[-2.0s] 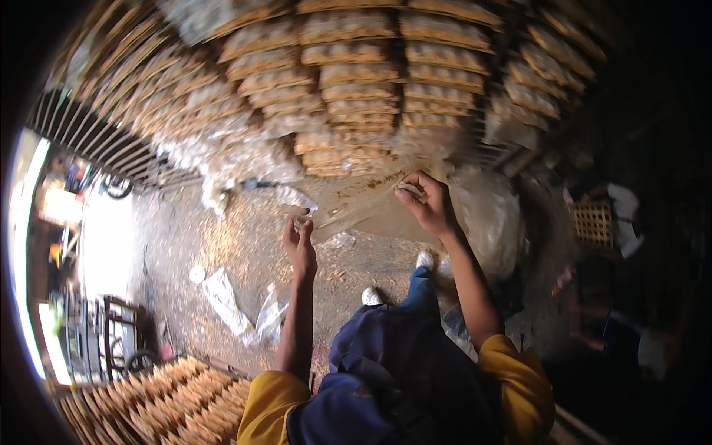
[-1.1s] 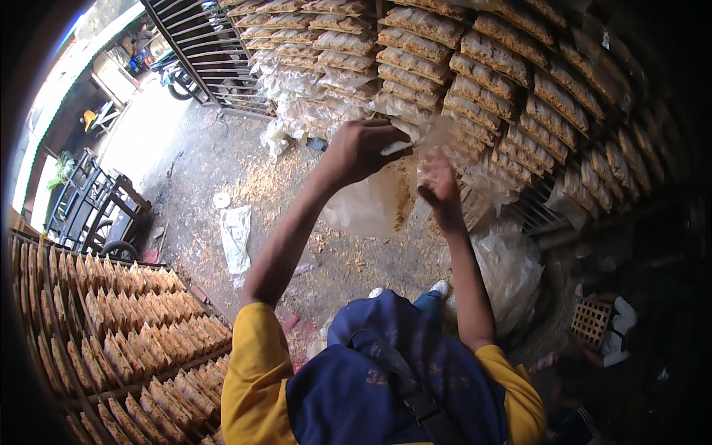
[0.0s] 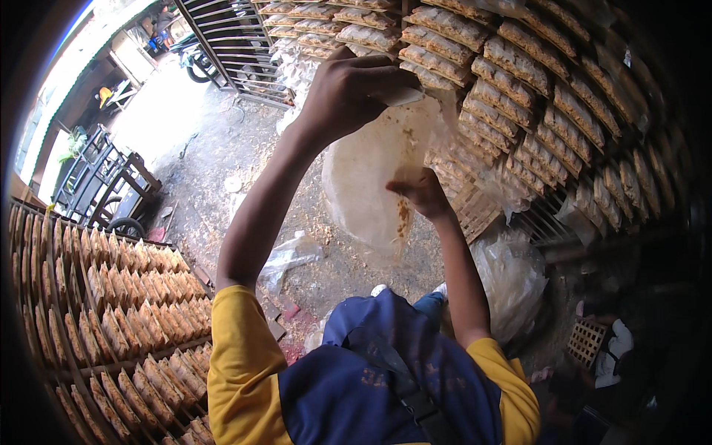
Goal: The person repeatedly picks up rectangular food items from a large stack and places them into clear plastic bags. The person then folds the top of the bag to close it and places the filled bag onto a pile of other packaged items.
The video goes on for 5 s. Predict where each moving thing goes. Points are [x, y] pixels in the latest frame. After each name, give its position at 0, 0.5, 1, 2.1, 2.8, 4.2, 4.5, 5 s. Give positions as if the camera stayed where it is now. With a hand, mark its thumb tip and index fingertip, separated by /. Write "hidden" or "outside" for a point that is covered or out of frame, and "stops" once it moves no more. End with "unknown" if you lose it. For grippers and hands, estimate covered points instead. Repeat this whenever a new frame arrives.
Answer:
translucent plastic sheet: [376, 178] [354, 157] [366, 155] [375, 179] [384, 194] [402, 156] [422, 160] [449, 157]
left hand: [398, 89]/[404, 83] [359, 79]/[361, 69] [369, 89]/[376, 82] [399, 101]/[413, 97] [417, 128]/[421, 116] [378, 139]/[375, 129] [395, 164]/[395, 158] [412, 177]/[402, 145]
right hand: [388, 190]/[389, 180] [399, 209]/[409, 183] [402, 187]/[405, 186] [407, 158]/[419, 138] [426, 135]/[435, 108] [427, 83]/[434, 79] [452, 77]/[459, 75] [477, 71]/[482, 68]

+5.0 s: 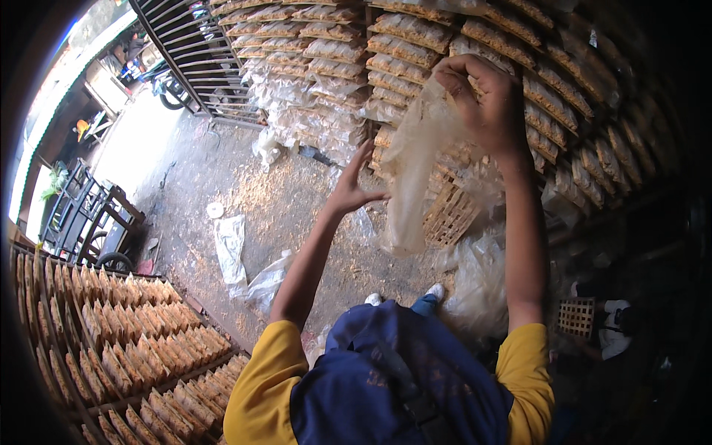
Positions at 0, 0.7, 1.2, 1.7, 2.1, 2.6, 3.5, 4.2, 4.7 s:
translucent plastic sheet: [421, 161] [437, 164] [361, 175] [355, 185] [384, 197] [396, 205] [524, 274] [549, 244] [549, 244]
left hand: [389, 184]/[376, 154] [360, 166]/[360, 159] [371, 156]/[373, 150] [334, 172]/[323, 170] [348, 170]/[353, 153] [339, 188]/[329, 187] [427, 226]/[420, 223] [537, 184]/[536, 189] [545, 195]/[544, 194]
right hand: [439, 73]/[444, 70] [553, 99]/[557, 94] [376, 161]/[379, 133] [397, 124]/[399, 122] [386, 162]/[388, 125] [404, 174]/[407, 174] [545, 291]/[543, 291] [575, 222]/[571, 223] [581, 228]/[576, 225]

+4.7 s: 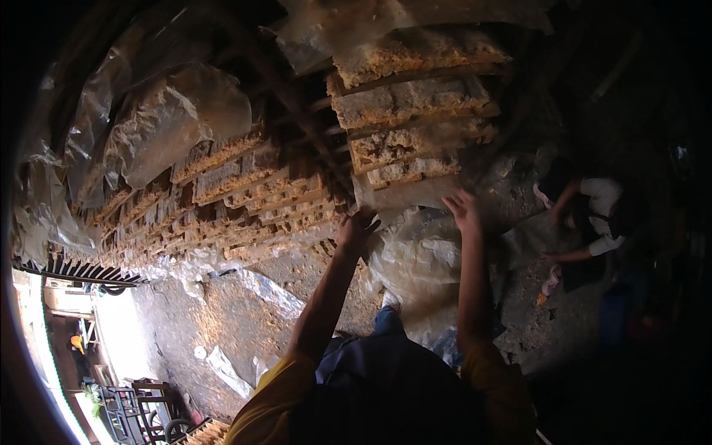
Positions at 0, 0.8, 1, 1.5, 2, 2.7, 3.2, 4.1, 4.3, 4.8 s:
translucent plastic sheet: [409, 195] [352, 282] [286, 329] [217, 371] [201, 397] [185, 378] [214, 380] [187, 375] [175, 368] [166, 386]
left hand: [369, 214]/[371, 208] [280, 322]/[283, 306] [234, 340]/[239, 334] [173, 372]/[167, 366] [180, 378]/[177, 375] [143, 381]/[138, 378] [188, 369]/[178, 358] [142, 380]/[139, 377] [124, 381]/[123, 379] [124, 379]/[121, 374]
right hand: [462, 190]/[458, 186] [401, 334]/[408, 321] [337, 340]/[340, 329] [240, 331]/[247, 330] [182, 380]/[181, 369] [212, 360]/[214, 353] [187, 367]/[178, 357] [196, 362]/[199, 358] [210, 359]/[213, 354] [232, 347]/[229, 316]

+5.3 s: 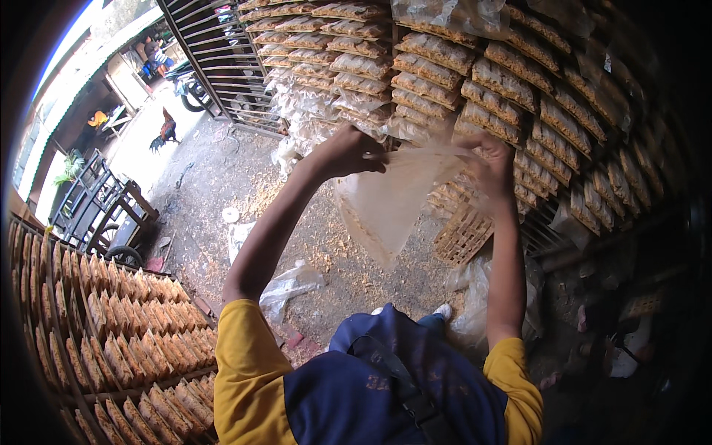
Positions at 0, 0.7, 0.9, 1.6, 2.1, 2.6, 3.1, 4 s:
translucent plastic sheet: [398, 195] [387, 188] [389, 185] [391, 175] [502, 205] [531, 288] [551, 269] [551, 269]
left hand: [384, 166]/[382, 155] [387, 156]/[380, 149] [370, 170]/[362, 165] [343, 197]/[336, 183] [321, 237]/[316, 226] [332, 236]/[326, 214] [497, 232]/[489, 229] [535, 218]/[536, 219]
right hand: [458, 149]/[458, 143] [401, 144]/[404, 138] [405, 132]/[406, 134] [420, 106]/[424, 106] [551, 204]/[552, 210] [556, 313]/[556, 315] [554, 284]/[556, 290] [574, 248]/[571, 247]

